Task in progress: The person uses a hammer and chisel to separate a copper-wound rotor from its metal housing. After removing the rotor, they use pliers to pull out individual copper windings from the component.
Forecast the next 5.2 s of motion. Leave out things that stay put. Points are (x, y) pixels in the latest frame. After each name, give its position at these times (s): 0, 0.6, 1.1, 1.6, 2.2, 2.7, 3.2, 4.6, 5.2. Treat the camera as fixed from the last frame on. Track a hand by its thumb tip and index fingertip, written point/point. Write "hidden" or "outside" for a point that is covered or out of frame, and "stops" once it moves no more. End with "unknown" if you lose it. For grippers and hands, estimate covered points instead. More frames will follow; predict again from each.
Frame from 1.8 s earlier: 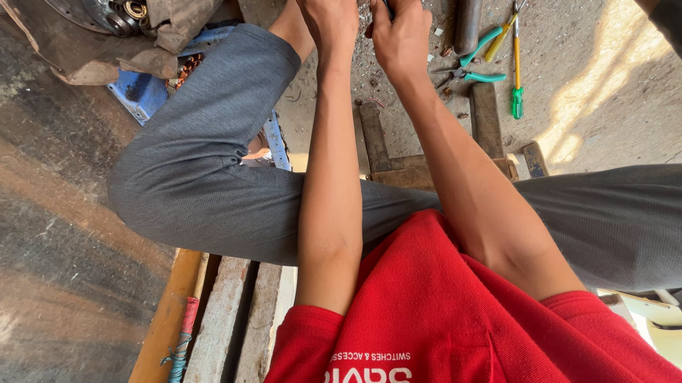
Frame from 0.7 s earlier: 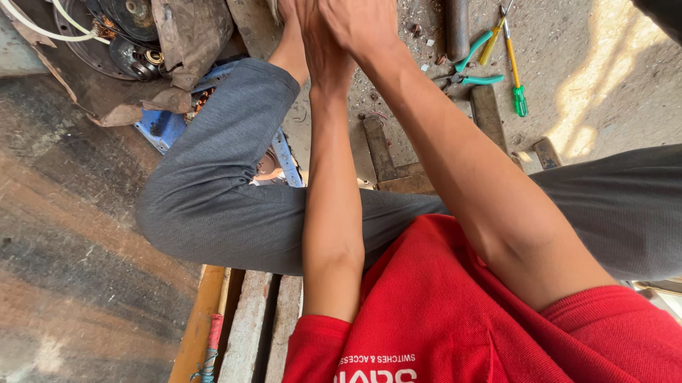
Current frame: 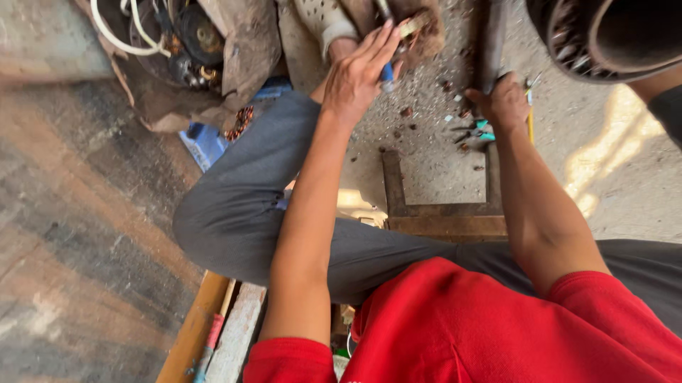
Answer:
hammer with brown handle: (491, 43) (492, 89) (442, 159) (435, 143) (493, 163) (495, 98) (529, 89) stops
blue-handled chisel blade: (387, 74) (381, 53) (393, 42) (374, 26) (345, 1) (427, 115) (437, 104) (478, 117) (478, 117)
copper-wound rotor with shaft: (408, 29) (404, 22) (409, 16) (406, 16) (394, 33) (394, 33) (394, 33) (389, 44) (393, 56)
left hand: (398, 60)/(396, 27) (393, 47)/(391, 18) (402, 44)/(406, 9) (406, 32)/(411, 5) (361, 1)/outside (416, 121)/(415, 115) (419, 132)/(422, 106) (373, 2)/(365, 5) outside
right hand: (460, 85)/(504, 72) (464, 131)/(478, 134) (451, 207)/(454, 195) (447, 210)/(452, 199) (483, 187)/(479, 189) (467, 153)/(505, 127) (464, 158)/(482, 135) (457, 176)/(467, 157) (455, 177)/(462, 158)

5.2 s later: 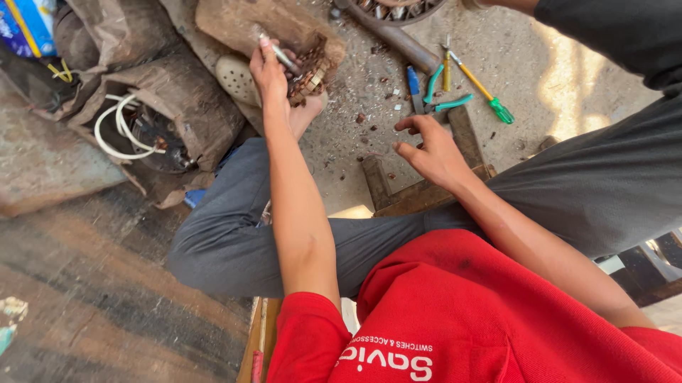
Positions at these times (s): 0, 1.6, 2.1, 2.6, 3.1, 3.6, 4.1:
copper-wound rotor with shaft: (309, 76) (407, 73) outside outside outside outside outside
teal-handled pliers: (436, 102) (436, 102) (436, 102) (436, 102) (435, 84) (450, 80) (481, 72)
left hand: (260, 36)/(279, 38) (412, 58)/(420, 4) outside unknown
right hand: (397, 145)/(401, 127) (437, 50)/(444, 42) unknown

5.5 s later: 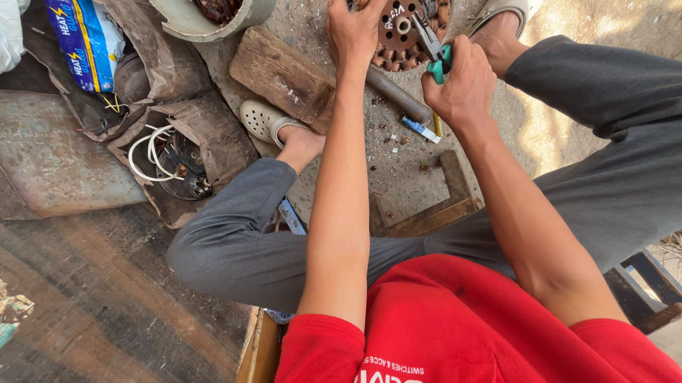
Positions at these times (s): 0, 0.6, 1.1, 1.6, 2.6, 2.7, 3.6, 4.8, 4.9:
copper-wound rotor with shaft: (405, 30) (406, 21) (405, 18) (406, 25) (402, 18) (400, 15) (406, 20) stops
teal-handled pliers: (436, 56) (461, 51) (469, 10) (454, 45) (408, 90) (403, 106) (416, 63) (440, 45) (433, 47)
right hand: (434, 70)/(452, 58) (463, 81)/(447, 69) (466, 51)/(484, 29) (471, 68)/(467, 39) (397, 123)/(394, 89) (395, 135)/(389, 101) (411, 89)/(404, 74) (429, 89)/(448, 61) (429, 91)/(436, 48)

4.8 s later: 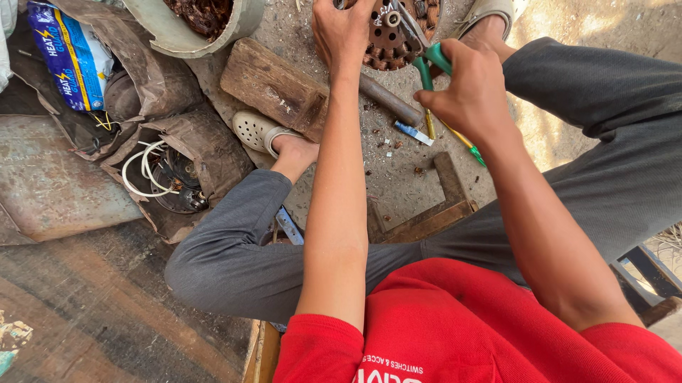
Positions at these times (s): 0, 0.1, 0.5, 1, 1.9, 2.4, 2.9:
teal-handled pliers: (427, 53) (420, 57) (424, 47) (425, 43) (430, 43) (422, 47) (501, 29)
left hand: outside outside outside/(344, 3) outside outside outside/(341, 4) outside/(343, 12)
right hand: (419, 96)/(436, 68) (419, 100)/(424, 56) (457, 34)/(419, 32) (427, 68)/(421, 31) (422, 73)/(449, 43) (429, 65)/(415, 34) (482, 44)/(498, 26)

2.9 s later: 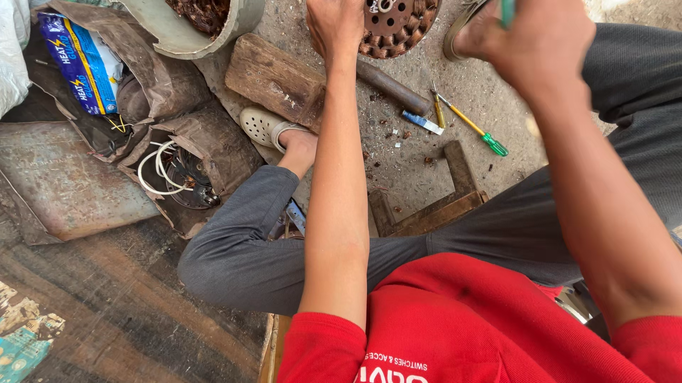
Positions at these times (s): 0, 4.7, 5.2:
teal-handled pliers: (507, 11) (445, 65) (482, 103)
right hand: (487, 27)/(504, 8) (434, 59)/(438, 66) (491, 124)/(502, 122)

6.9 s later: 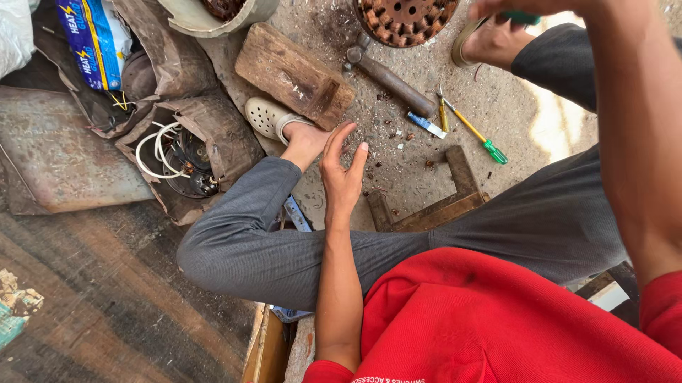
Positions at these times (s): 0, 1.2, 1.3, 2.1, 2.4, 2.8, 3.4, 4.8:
copper-wound rotor with shaft: (403, 10) (403, 10) (403, 10) (403, 10) (402, 1) (400, 38) (392, 7) (402, 8)
teal-handled pliers: (519, 17) (473, 89) (479, 67) (486, 49) (487, 54) (467, 97) (445, 74) (446, 77)
left hand: (363, 145)/(352, 124) (371, 141)/(362, 120) (372, 142)/(362, 120) (355, 24)/(323, 5) outside (397, 26)/outside outside outside
right hand: (473, 14)/(483, 19) (478, 113)/(478, 108) (481, 96)/(480, 91) (503, 70)/(489, 55) (500, 73)/(491, 65) (490, 109)/(485, 106) (461, 97)/(453, 76) (446, 109)/(430, 106)

